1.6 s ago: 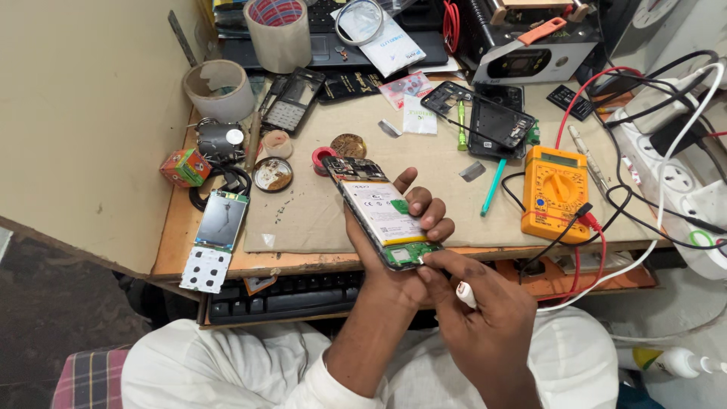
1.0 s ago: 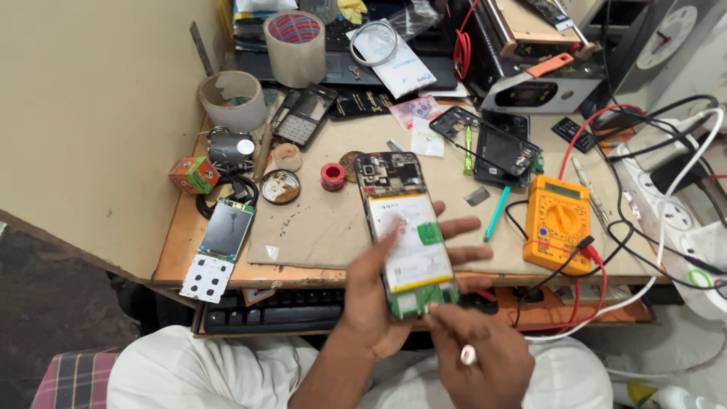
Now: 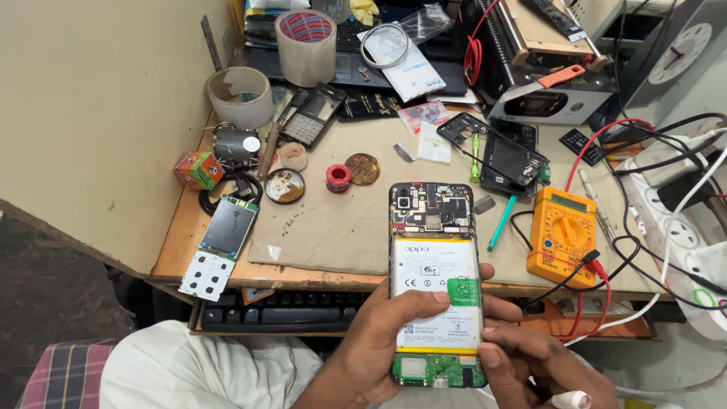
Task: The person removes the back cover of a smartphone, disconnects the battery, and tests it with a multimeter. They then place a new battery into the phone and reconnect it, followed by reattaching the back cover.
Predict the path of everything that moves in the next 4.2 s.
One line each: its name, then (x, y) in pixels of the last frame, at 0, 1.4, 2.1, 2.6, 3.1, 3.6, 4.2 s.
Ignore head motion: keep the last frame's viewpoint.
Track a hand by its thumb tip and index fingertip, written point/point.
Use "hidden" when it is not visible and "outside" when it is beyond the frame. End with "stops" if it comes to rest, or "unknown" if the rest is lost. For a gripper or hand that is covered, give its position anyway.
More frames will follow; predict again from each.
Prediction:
opened smartphone: (435, 284) (415, 274) (431, 282) (440, 283) (433, 264) (413, 270) (424, 244)
white Oppo battery with yellow edges: (436, 295) (415, 291) (428, 301) (435, 301) (435, 275) (418, 289) (424, 264)
white charging cable: (570, 400) (400, 370) stops
left hand: (437, 295)/(486, 269) (428, 304)/(449, 276) (434, 336)/(449, 329) (446, 321)/(458, 318) (426, 283)/(445, 311) (400, 267)/(439, 293) (417, 279)/(427, 302)
right hand: (493, 348)/(498, 331) (490, 281)/(490, 261) (466, 274)/(467, 256) (492, 285)/(499, 267) (440, 310)/(453, 298) (447, 288)/(450, 288) (425, 291)/(441, 291)

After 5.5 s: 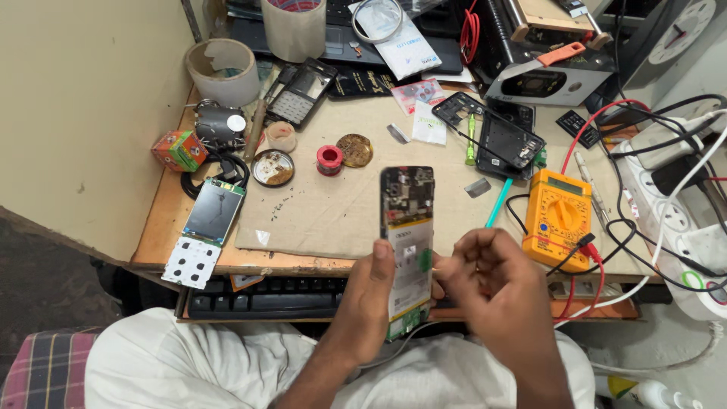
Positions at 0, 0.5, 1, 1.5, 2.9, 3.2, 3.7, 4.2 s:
opened smartphone: (408, 252) (401, 249) (400, 246) (391, 250) (417, 213) (426, 215) (422, 212) (433, 206)
white Oppo battery with yellow edges: (410, 268) (405, 263) (404, 259) (410, 262) (421, 218) (425, 224) (422, 220) (429, 218)
left hand: (378, 243)/(436, 267) (364, 237)/(426, 243) (400, 248)/(431, 249) (419, 267)/(427, 232) (406, 242)/(407, 212) (406, 248)/(410, 213) (405, 243)/(407, 210) (414, 249)/(418, 210)
right hand: (444, 265)/(456, 258) (440, 253)/(439, 262) (466, 242)/(464, 253) (457, 287)/(403, 326) (450, 191)/(443, 211) (438, 201)/(438, 241) (443, 202)/(446, 223) (441, 198)/(438, 227)

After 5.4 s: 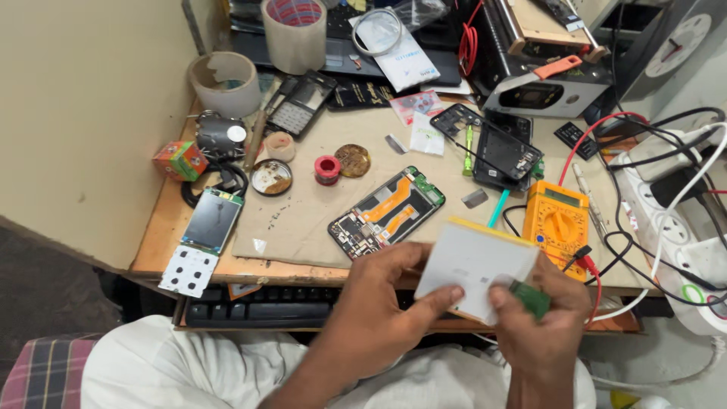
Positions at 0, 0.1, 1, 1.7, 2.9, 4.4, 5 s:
white Oppo battery with yellow edges: (477, 270) (476, 285) (474, 312) (476, 358) (465, 300) (432, 316) (425, 319)
left hand: (459, 292)/(452, 263) (456, 306)/(445, 288) (453, 322)/(445, 305) (448, 380)/(454, 357) (391, 282)/(398, 245) (417, 307)/(429, 302) (416, 308)/(421, 305)
right hand: (494, 284)/(501, 267) (487, 307)/(524, 282) (481, 325)/(491, 311) (487, 368)/(511, 364) (479, 324)/(459, 314) (454, 322)/(427, 319) (435, 323)/(414, 317)

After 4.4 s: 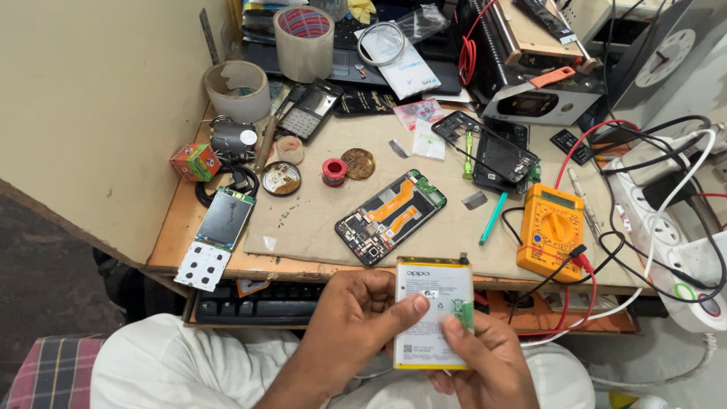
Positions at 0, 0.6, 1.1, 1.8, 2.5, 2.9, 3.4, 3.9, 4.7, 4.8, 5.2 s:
white Oppo battery with yellow edges: (434, 315) (428, 317) (428, 316) (408, 300) (426, 321) (430, 344) (415, 307) (492, 277) (474, 352) (472, 354) (447, 335)
left hand: (420, 304)/(432, 301) (419, 306)/(423, 304) (425, 318)/(414, 299) (402, 303)/(409, 288) (414, 325)/(420, 333) (414, 347)/(412, 359) (402, 319)/(406, 319) (392, 270)/(376, 237) (440, 313)/(443, 309) (437, 322)/(441, 324) (429, 293)/(431, 296)
right hand: (456, 321)/(429, 319) (437, 322)/(416, 317) (436, 324)/(428, 301) (456, 330)/(453, 306) (451, 316)/(445, 311) (458, 336)/(445, 321) (431, 335)/(432, 301) (524, 283)/(509, 261) (528, 324)/(453, 317) (531, 326)/(455, 317) (464, 330)/(431, 313)

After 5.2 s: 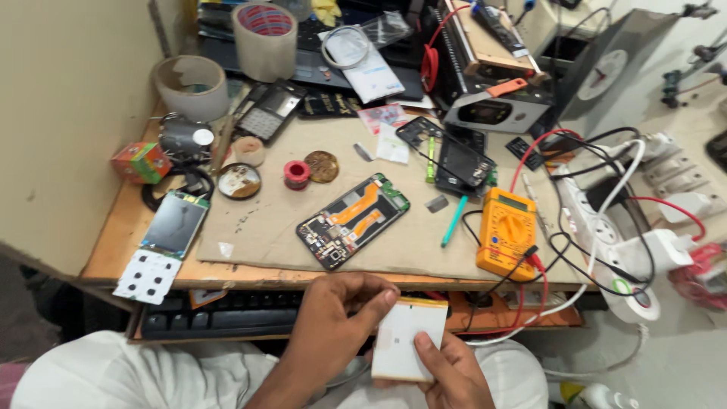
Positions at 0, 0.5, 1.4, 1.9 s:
white Oppo battery with yellow edges: (409, 339) (416, 266) (419, 265) (408, 249)
left hand: (391, 297)/(393, 300) (414, 240)/(408, 213) (443, 286)/(412, 235) (407, 279)/(407, 245)
right hand: (426, 332)/(394, 317) (460, 344)/(463, 343) (427, 334)/(445, 339) (435, 335)/(430, 344)

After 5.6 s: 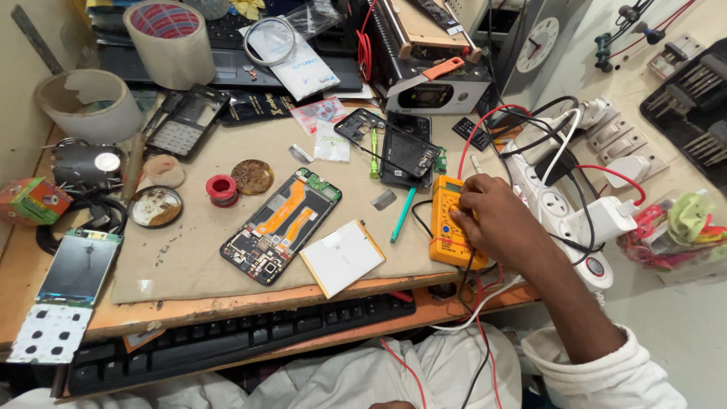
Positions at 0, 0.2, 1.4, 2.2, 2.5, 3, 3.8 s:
red multimeter probe lead: (407, 369) (410, 373) (404, 385) (468, 389) (458, 379) (435, 368) (441, 385)
black multimeter probe lead: (479, 369) (478, 371) (399, 398) (391, 363) (401, 343) (394, 345) (397, 352)
left hand: outside/(429, 408) outside/(428, 406) (382, 365)/(385, 356) (395, 321)/(399, 316) (412, 357)/(408, 349) (403, 360)/(403, 350) (403, 369)/(403, 353)
right hand: (455, 215)/(462, 212) (465, 214)/(473, 202) (422, 392)/(426, 382) outside (424, 363)/(422, 335) (410, 337)/(420, 338) (409, 348)/(419, 344)

